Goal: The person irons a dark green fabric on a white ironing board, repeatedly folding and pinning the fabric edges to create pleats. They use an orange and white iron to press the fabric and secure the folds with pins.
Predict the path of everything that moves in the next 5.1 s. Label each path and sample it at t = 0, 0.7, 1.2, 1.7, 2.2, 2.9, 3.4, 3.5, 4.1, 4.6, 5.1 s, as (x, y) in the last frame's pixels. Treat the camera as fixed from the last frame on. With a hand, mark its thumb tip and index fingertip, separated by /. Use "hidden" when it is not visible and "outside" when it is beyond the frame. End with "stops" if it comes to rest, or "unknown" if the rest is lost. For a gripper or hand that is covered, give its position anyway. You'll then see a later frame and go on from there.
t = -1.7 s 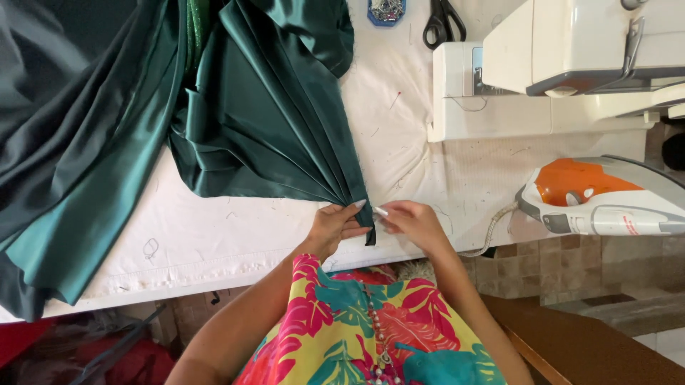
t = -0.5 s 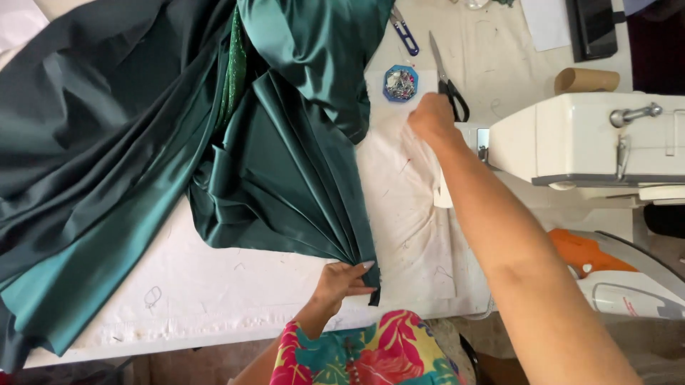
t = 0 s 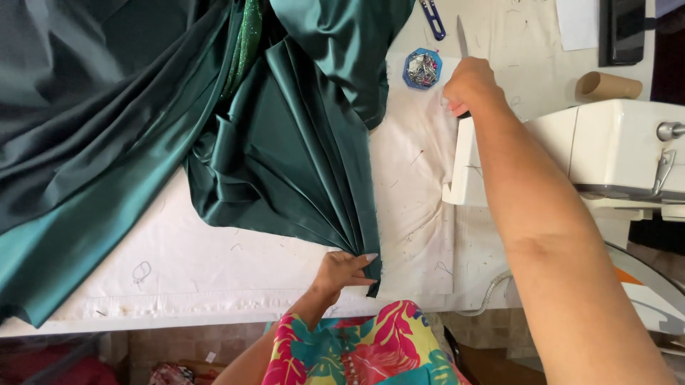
dark green satin garment: (278, 139) (276, 142) (273, 148) stops
sewing pin: hidden hidden hidden (401, 249) (393, 259) (380, 262) (375, 261) (374, 263) (373, 260) hidden hidden
right hand: (449, 98)/(455, 98) (420, 142)/(420, 145) (408, 255)/(408, 260) (405, 250)/(402, 247) (399, 260)/(402, 254) (384, 263)/(388, 261) (381, 265)/(384, 264) (378, 265)/(382, 264) (375, 266)/(381, 267) (379, 263)/(380, 262) (379, 263)/(379, 262)

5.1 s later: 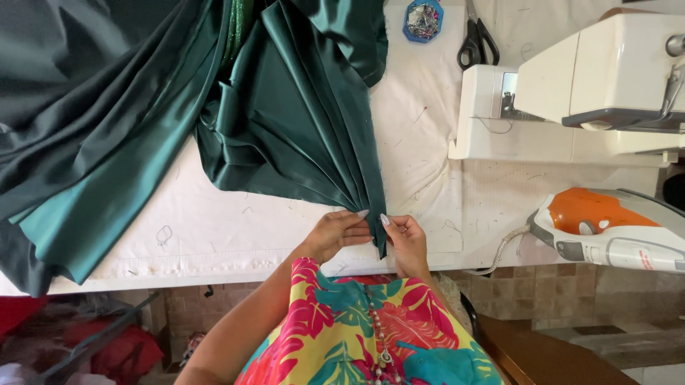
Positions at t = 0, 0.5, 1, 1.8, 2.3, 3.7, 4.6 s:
left hand: (368, 213)/(367, 220) (362, 216)/(364, 220) (361, 218)/(365, 221) (377, 212)/(368, 217) (381, 214)/(371, 218) (239, 203)/(247, 201) (343, 270)/(359, 227)
right hand: (384, 219)/(385, 219) (381, 217)/(383, 218) (374, 215)/(376, 218) (389, 216)/(389, 209) (385, 218)/(387, 211) (364, 238)/(374, 225) (366, 258)/(373, 243)

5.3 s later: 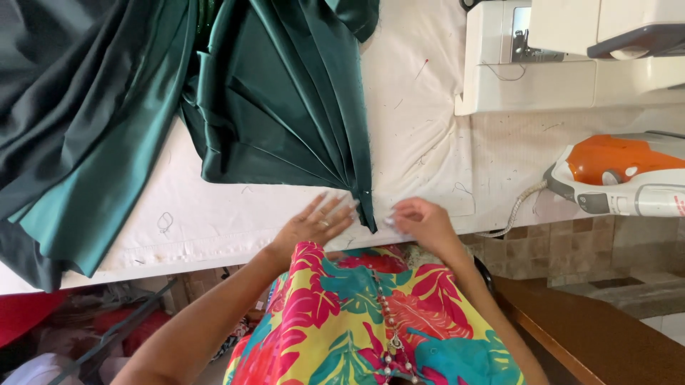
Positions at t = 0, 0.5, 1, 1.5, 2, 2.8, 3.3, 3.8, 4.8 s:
dark green satin garment: (268, 83) (263, 88) (248, 49) (236, 44) (237, 44) (243, 47) (247, 44) (248, 49) (240, 48)
orange and white iron: (623, 174) (623, 174) (623, 174) (623, 174) (623, 174) (623, 174) (623, 174) (620, 177) (445, 225)
left hand: (346, 253)/(356, 213) (237, 89)/(194, 82) (162, 14)/(155, 20) (259, 135)/(263, 132) (287, 129)/(300, 133) (326, 185)/(319, 181) (349, 168)/(337, 171) (340, 169)/(336, 173) (337, 173)/(327, 168)
right hand: (395, 222)/(394, 209) (336, 50)/(356, 42) outside (377, 130)/(384, 123) (343, 160)/(349, 161) (359, 207)/(356, 200) (564, 240)/(583, 239) (566, 191)/(604, 181) (466, 260)/(466, 233)

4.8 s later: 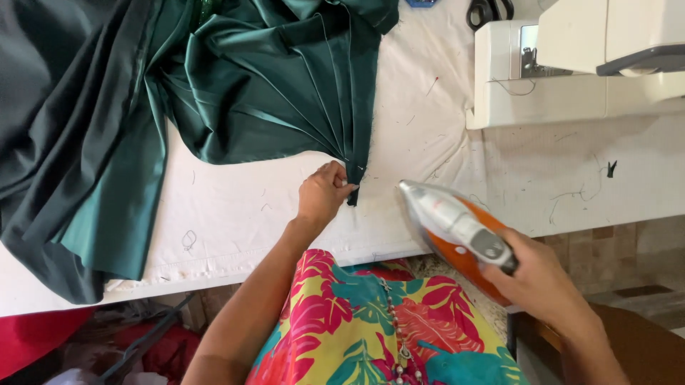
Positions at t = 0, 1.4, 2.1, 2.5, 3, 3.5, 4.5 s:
orange and white iron: (462, 237) (421, 203) (419, 209) (417, 215) (416, 227) (421, 241) (404, 204)
left hand: (353, 189)/(343, 184) (346, 193)/(349, 172) (338, 197)/(351, 171) (332, 189)/(351, 171) (342, 192)/(353, 173) (343, 194)/(351, 174) (327, 204)/(327, 168)
right hand: (486, 272)/(484, 245) (403, 223)/(422, 207) (399, 227)/(419, 215) (401, 241)/(416, 224) (400, 251)/(414, 235) (405, 263)/(421, 254) (384, 227)/(405, 216)

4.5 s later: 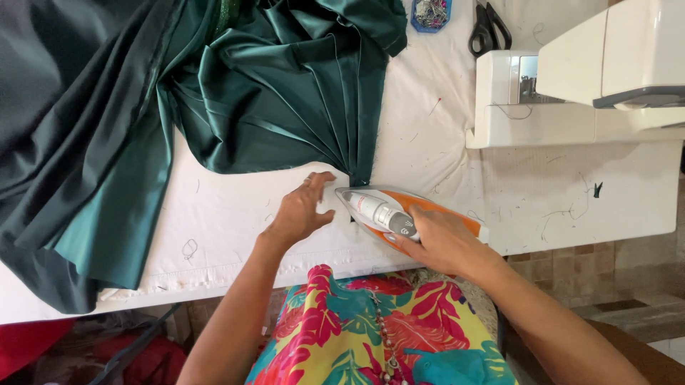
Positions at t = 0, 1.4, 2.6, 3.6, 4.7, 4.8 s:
orange and white iron: (409, 217) (399, 238) (422, 236) (435, 267) (613, 198) (603, 197)
left hand: (332, 215)/(333, 180) (354, 190)/(362, 177) (356, 181)/(361, 182) (357, 196)/(361, 183) (349, 204)/(350, 206) (348, 204)/(350, 207)
right hand: (391, 239)/(410, 229) (382, 261)/(396, 244) (418, 244)/(434, 244) (415, 283)/(431, 272) (566, 203)/(597, 224) (550, 220)/(585, 247)

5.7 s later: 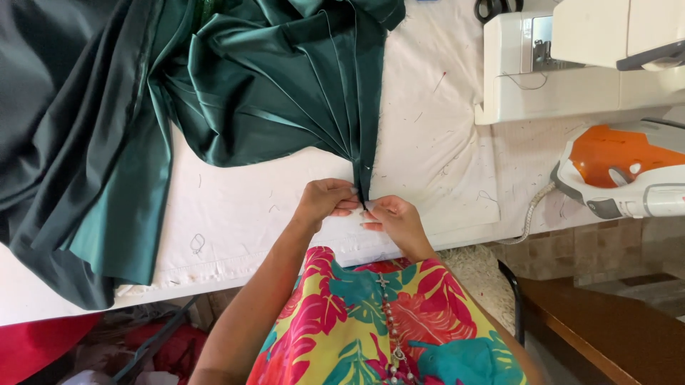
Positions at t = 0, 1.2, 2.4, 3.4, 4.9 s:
left hand: (352, 194)/(353, 189) (357, 196)/(359, 196) (358, 198)/(358, 197) (356, 203)/(357, 204) (370, 214)/(378, 217)

